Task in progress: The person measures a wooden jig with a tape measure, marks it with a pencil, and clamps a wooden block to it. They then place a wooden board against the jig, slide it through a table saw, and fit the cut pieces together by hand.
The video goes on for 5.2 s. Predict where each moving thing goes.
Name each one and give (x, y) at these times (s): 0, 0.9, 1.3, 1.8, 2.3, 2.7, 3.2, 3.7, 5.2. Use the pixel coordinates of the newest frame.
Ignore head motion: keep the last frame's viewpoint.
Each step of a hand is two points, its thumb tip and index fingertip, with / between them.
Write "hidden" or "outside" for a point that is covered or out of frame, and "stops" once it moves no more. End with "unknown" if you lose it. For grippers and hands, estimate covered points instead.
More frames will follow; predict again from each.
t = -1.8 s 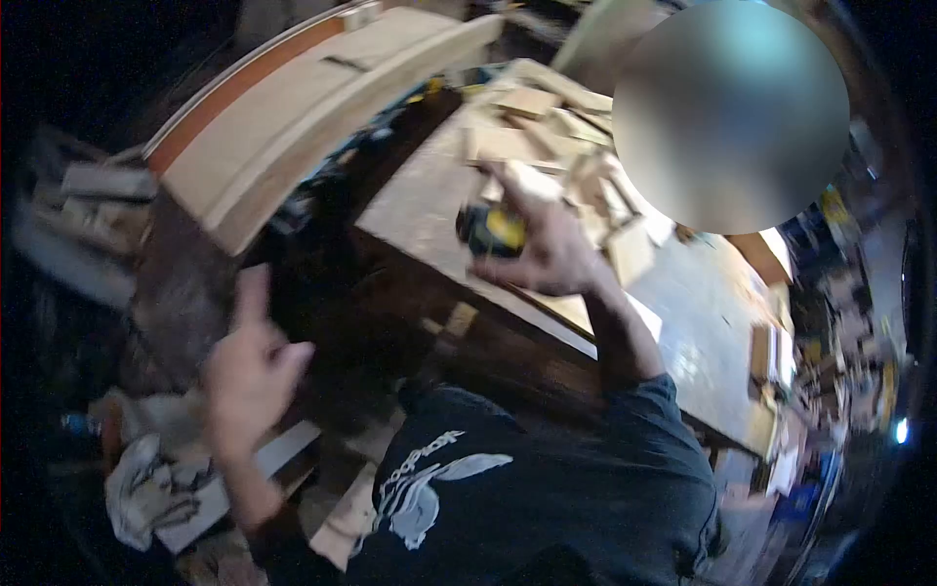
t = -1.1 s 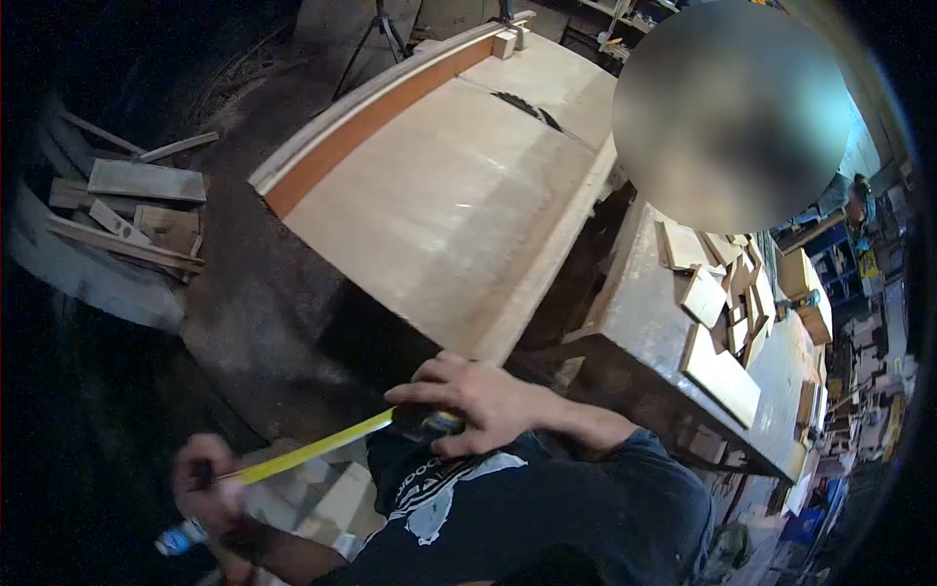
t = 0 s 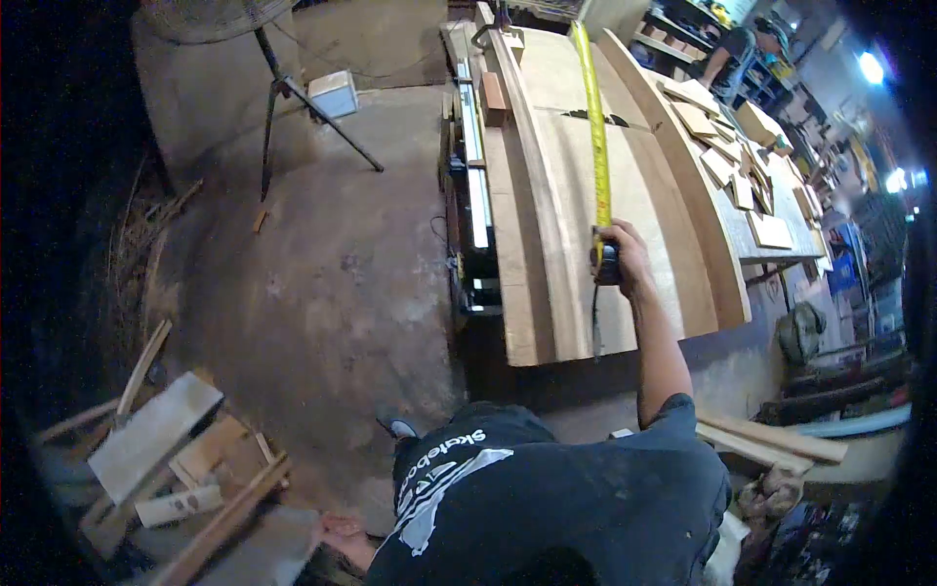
yellow and black tape measure: (606, 258) (625, 284) (616, 285) (668, 266) (668, 266) (668, 266) (668, 266) (668, 266) (656, 262)
plywood crosscut sled jig: (612, 168) (612, 168) (612, 168) (586, 126) (603, 124) (622, 131) (622, 132) (624, 133) (602, 130)
left hand: (303, 516)/(305, 506) (350, 137)/(345, 129) (451, 61)/(450, 50) (517, 54)/(526, 45) (543, 55)/(548, 52) (574, 57)/(579, 55) (575, 56)/(578, 58) (571, 54)/(572, 59) (577, 123)/(590, 118)
right hand: (603, 233)/(600, 226) (608, 254)/(647, 269) (600, 254)/(642, 274) (547, 156)/(567, 163) (588, 135)/(596, 147) (615, 156)/(624, 165) (614, 162)/(622, 168) (614, 156)/(617, 165) (643, 257)/(672, 263)

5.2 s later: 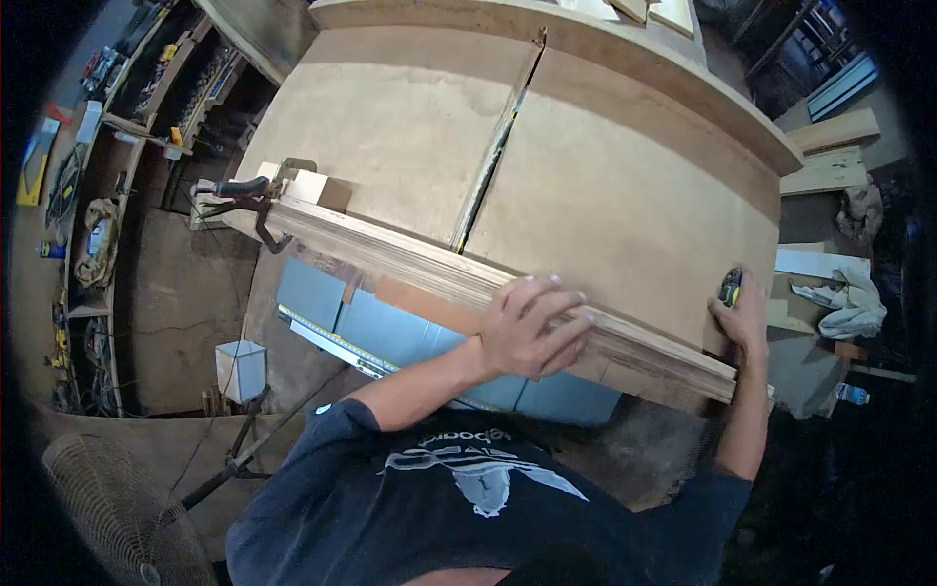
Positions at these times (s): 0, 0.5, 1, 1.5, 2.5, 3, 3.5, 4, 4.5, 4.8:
yellow and black tape measure: (731, 289) (727, 237) (651, 320) (770, 370) (685, 264) (681, 266) (696, 277) (685, 271) (649, 248) (648, 245)
plywood crosscut sled jig: (495, 168) (514, 127) (502, 131) stops
locking C-clamp with red and black grip: (255, 199) (255, 199) (255, 199) (255, 199) (276, 160) (223, 155) (223, 155) (242, 154) (268, 145) (268, 145)
left hand: (579, 342)/(585, 319) (606, 272)/(600, 240) (624, 299)/(618, 250) (234, 115)/(233, 88) (241, 174)/(241, 163) (331, 44)/outside (197, 115)/(199, 99) (221, 154)/(246, 148) (226, 152)/(247, 139) (226, 152)/(250, 138)
right hand: (719, 300)/(740, 267) (715, 252)/(733, 219) (611, 366)/(629, 242) (739, 360)/(741, 313) (672, 273)/(660, 244) (667, 273)/(657, 247) (681, 280)/(671, 259) (664, 269)/(655, 258) (633, 238)/(631, 229) (632, 235)/(633, 224)

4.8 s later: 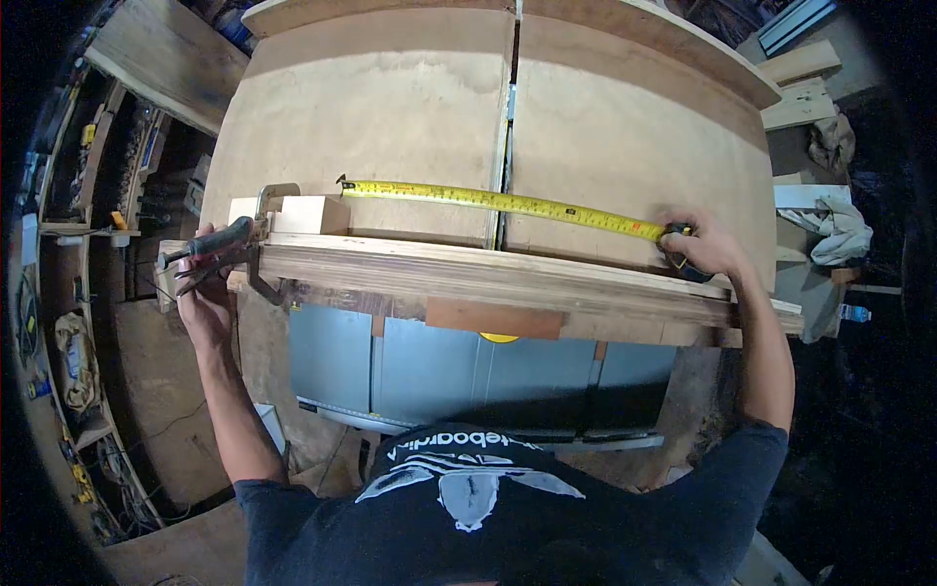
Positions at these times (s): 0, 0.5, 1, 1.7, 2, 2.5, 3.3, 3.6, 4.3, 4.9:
yellow and black tape measure: (684, 252) (686, 254) (703, 259) (692, 255) stops
locking C-clamp with red and black grip: (231, 246) (231, 246) (235, 245) (238, 239) (238, 232) (198, 248) (176, 265) (188, 266) (220, 265) (229, 252)
left hand: (178, 260)/(200, 228) (170, 266)/(205, 227) (177, 264)/(210, 225) (167, 272)/(210, 226) (156, 291)/(184, 234) (176, 300)/(166, 267) (149, 279)/(179, 276) (140, 279)/(172, 268) (184, 324)/(191, 300) (214, 296)/(223, 272)
right hand: (668, 244)/(662, 229) (667, 245)/(655, 233) (682, 256)/(673, 248) (663, 253)/(656, 253) (665, 250)/(666, 251) (661, 252)/(657, 250) (655, 255)/(649, 254) stops

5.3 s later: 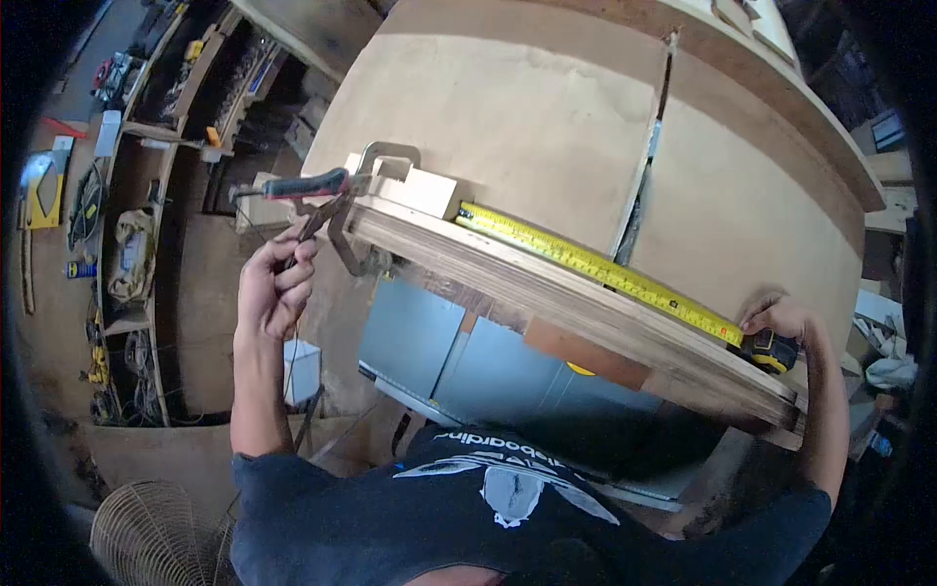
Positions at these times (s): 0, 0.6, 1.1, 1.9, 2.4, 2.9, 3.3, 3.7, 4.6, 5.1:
locking C-clamp with red and black grip: (334, 198) (322, 194) (328, 174) (247, 135) (369, 47) (392, 78) stops
notched wooden stop block: (411, 186) (411, 186) (411, 186) (411, 186) (411, 186) (422, 183) (431, 183) (419, 198) (412, 202) (412, 203)
left hand: (291, 249)/(305, 225) (276, 239)/(291, 221) (275, 210)/(280, 210) (196, 185)/(219, 158) (338, 61)/(334, 69) (414, 125)/(420, 118) (432, 198)/(441, 157) (444, 193)/(434, 182) (404, 173)/(394, 166) (404, 178)/(392, 167)

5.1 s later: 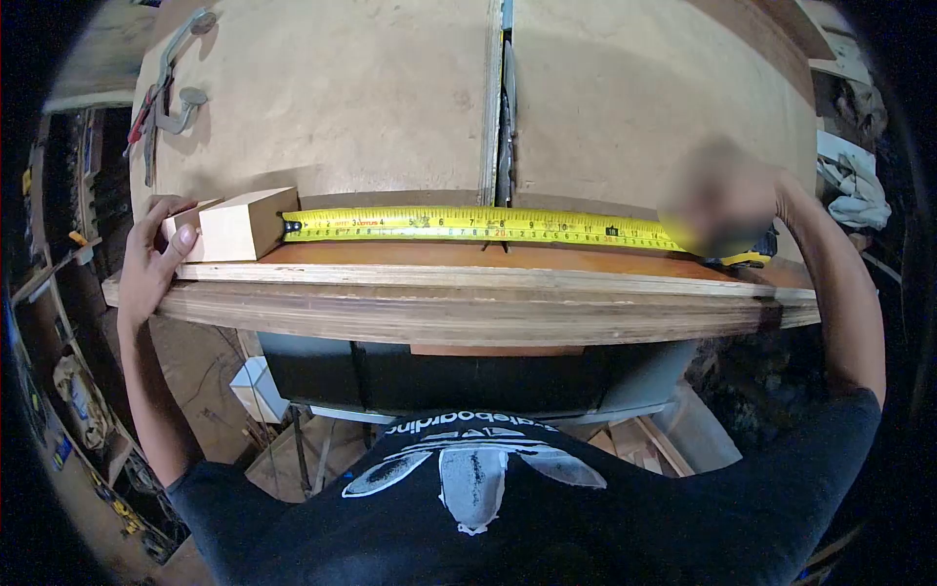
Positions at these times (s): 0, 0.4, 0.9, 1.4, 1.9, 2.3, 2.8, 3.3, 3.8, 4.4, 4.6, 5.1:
yellow and black tape measure: (744, 245) (745, 246) (743, 245) (739, 245) (738, 242) (732, 248) (743, 244) (731, 246) (737, 251) (735, 241) (734, 245) (725, 251)
plywood crosscut sled jig: (499, 120) (499, 120) (499, 120) (499, 120) (499, 120) (499, 120) (499, 127) (501, 139) (505, 137) (505, 145) stops
left hand: (194, 227)/(188, 210) (201, 252)/(186, 209) (196, 272)/(181, 208) (190, 265)/(181, 211) (213, 308)/(196, 217) (231, 343)/(196, 220) (215, 318)/(202, 215) (244, 328)/(201, 212) (237, 315)/(206, 214) (242, 321)/(205, 216) (244, 318)/(210, 213) (237, 298)/(211, 211)

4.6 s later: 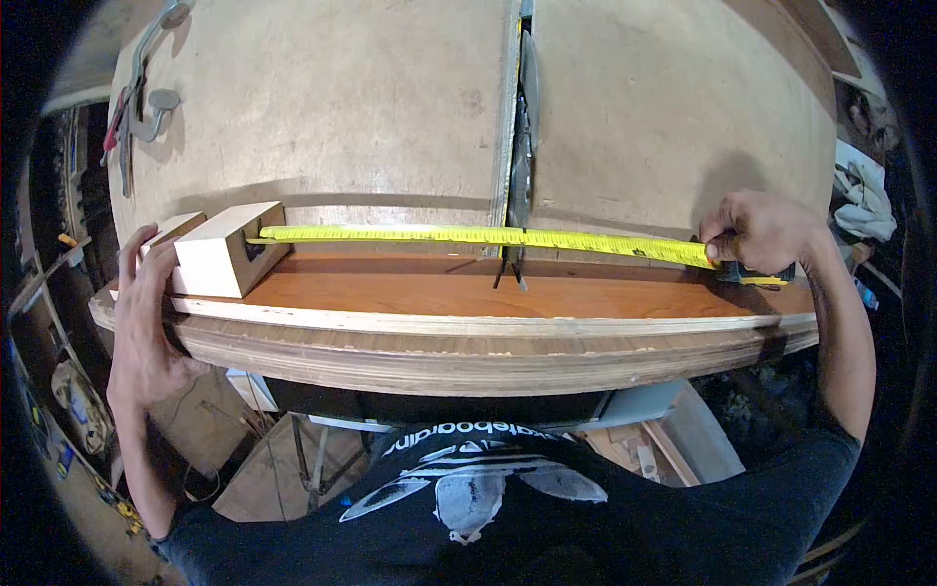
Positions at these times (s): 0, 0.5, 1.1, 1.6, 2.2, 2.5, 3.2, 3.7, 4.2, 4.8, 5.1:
yellow and black tape measure: (754, 271) (743, 275) (743, 270) (745, 270) (745, 268) (744, 268) (743, 268) (740, 271) (743, 270) (744, 271) (775, 275)
left hand: (233, 350)/(185, 239) (224, 327)/(186, 236) (222, 330)/(186, 241) (225, 336)/(185, 243) (227, 340)/(188, 241) (230, 338)/(187, 241) (205, 330)/(185, 230) (203, 343)/(192, 236) (211, 341)/(196, 235) (213, 345)/(190, 237) (207, 354)/(181, 247)
right hand: (722, 260)/(720, 258) (719, 253)/(717, 251) (714, 252)/(715, 252) (713, 253)/(710, 253) (713, 249)/(714, 249) (716, 251)/(718, 250) (719, 245)/(713, 243) (719, 246)/(713, 241) (711, 249)/(710, 252) (709, 249)/(707, 242) (760, 228)/(754, 207)

